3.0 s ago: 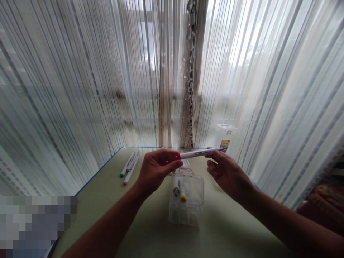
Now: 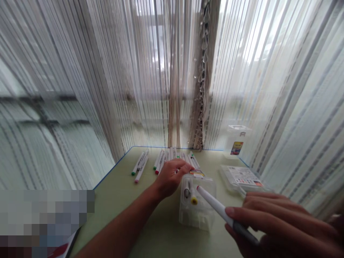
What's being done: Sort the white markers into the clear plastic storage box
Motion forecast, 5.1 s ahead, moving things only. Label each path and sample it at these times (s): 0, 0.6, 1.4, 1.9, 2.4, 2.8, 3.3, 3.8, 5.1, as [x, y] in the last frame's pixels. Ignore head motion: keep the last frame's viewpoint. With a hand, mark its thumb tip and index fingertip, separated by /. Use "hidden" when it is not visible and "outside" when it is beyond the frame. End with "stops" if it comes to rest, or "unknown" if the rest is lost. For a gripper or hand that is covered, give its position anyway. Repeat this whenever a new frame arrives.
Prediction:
white marker with red tip and grey cap: [223, 212] [199, 194] [197, 188] [197, 190] [200, 192] stops
left hand: [190, 164]/[196, 171] [191, 165]/[195, 173] [190, 166]/[195, 173] [190, 166]/[195, 174] [186, 162]/[193, 171] [183, 160]/[185, 166] [185, 163]/[186, 169] stops
right hand: [231, 224]/[230, 216] [207, 211]/[196, 202] [219, 214]/[205, 208] [222, 221]/[201, 198] unknown

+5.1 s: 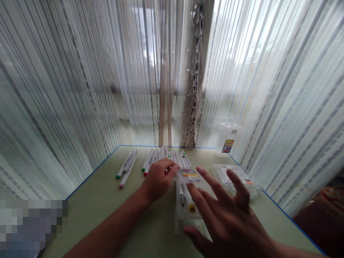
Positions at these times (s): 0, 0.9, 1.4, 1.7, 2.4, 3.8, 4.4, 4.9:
left hand: [177, 165]/[179, 171] [169, 162]/[172, 165] [171, 166]/[173, 169] [170, 167]/[173, 170] [158, 157]/[161, 158] [141, 165]/[148, 156] [137, 161]/[143, 152] [121, 162]/[122, 155]
right hand: [186, 224]/[187, 189] [208, 164]/[202, 161] [201, 175]/[199, 178] [205, 172]/[201, 175] [207, 173]/[202, 174] stops

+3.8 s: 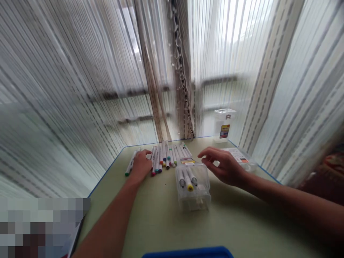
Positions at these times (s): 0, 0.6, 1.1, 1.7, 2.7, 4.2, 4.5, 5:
white marker with green ends: [131, 164] [131, 164] [131, 164] [126, 154] [186, 152] [185, 152] [186, 150] [187, 149]
left hand: [146, 162]/[151, 153] [141, 158]/[146, 150] [128, 162]/[128, 156] [129, 157]/[130, 157] [184, 155]/[184, 150] [172, 148]/[178, 148] [175, 148]/[177, 149] [173, 151]/[176, 148]
right hand: [204, 160]/[200, 160] [204, 161]/[200, 161] [204, 160]/[201, 160] [204, 160]/[201, 160] [204, 149]/[202, 146] [205, 152]/[204, 149] [203, 154]/[201, 149] [203, 153]/[202, 149]

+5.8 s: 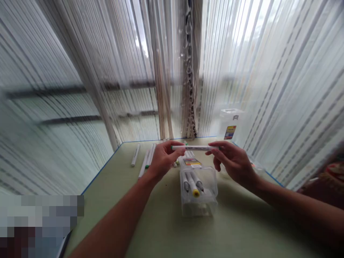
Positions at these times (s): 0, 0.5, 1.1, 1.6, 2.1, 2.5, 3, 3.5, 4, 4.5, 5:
left hand: [187, 149]/[185, 147] [181, 148]/[184, 152] [190, 156]/[186, 153] [188, 152]/[187, 152] [188, 152]/[187, 150] [184, 150]/[187, 150] [187, 152]/[186, 149] [184, 150]/[186, 149] [189, 153]/[187, 152] [187, 151]/[187, 152] [190, 156]/[186, 152]
right hand: [212, 150]/[210, 147] [212, 153]/[208, 150] [210, 155]/[208, 151] [213, 152]/[211, 154] [212, 153]/[209, 152] [215, 150]/[210, 151] [213, 152]/[209, 149] [214, 150]/[211, 150] [212, 151]/[211, 153] stops

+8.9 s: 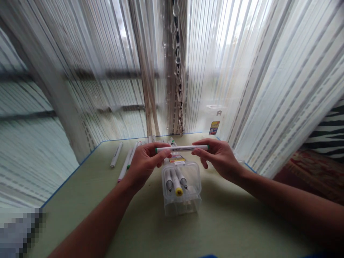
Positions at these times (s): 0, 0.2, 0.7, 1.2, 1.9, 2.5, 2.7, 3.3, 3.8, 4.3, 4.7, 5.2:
left hand: [172, 152]/[171, 148] [171, 149]/[172, 146] [172, 151]/[172, 147] [172, 149]/[171, 150] [173, 149]/[172, 147] [174, 154]/[171, 148] [173, 151]/[171, 147] [167, 147]/[171, 145] [170, 151]/[169, 145] [166, 146]/[170, 142] [163, 144]/[167, 142] [173, 152]/[168, 149]
right hand: [194, 151]/[192, 147] [196, 149]/[191, 146] [197, 148]/[192, 146] [198, 148]/[194, 148] [198, 146]/[193, 145] [195, 151]/[194, 146] [197, 149]/[194, 146] [199, 144]/[195, 144] [198, 148]/[195, 145] [202, 140]/[195, 141] [204, 138]/[195, 140] [198, 147]/[197, 148]

